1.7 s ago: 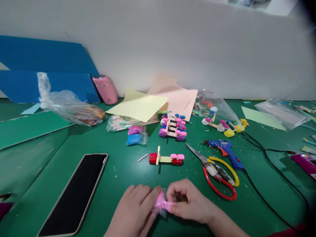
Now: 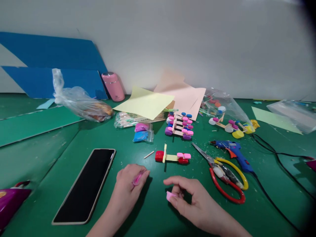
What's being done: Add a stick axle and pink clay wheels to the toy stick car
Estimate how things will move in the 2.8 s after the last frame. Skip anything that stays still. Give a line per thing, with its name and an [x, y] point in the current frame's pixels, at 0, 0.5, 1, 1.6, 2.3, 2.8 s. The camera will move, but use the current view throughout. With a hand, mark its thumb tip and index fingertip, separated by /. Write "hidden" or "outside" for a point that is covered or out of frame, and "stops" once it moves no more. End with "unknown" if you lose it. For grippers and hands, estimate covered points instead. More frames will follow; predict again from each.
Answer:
small clear bag of pink clay: [138, 178] [144, 187] [151, 200] [164, 197] [147, 188] [130, 154]
small piece of pink clay: [171, 196] [168, 186] [181, 190] [186, 183] [179, 182] [180, 183]
left hand: [149, 172]/[147, 178] [154, 178]/[160, 173] [152, 172]/[162, 162] [162, 183]/[163, 189] [142, 176]/[145, 182] [141, 162]/[142, 154]
right hand: [169, 198]/[162, 187] [169, 187]/[160, 181] [176, 182]/[174, 186] [171, 179]/[170, 187] [170, 180]/[166, 183] [181, 170]/[173, 173]

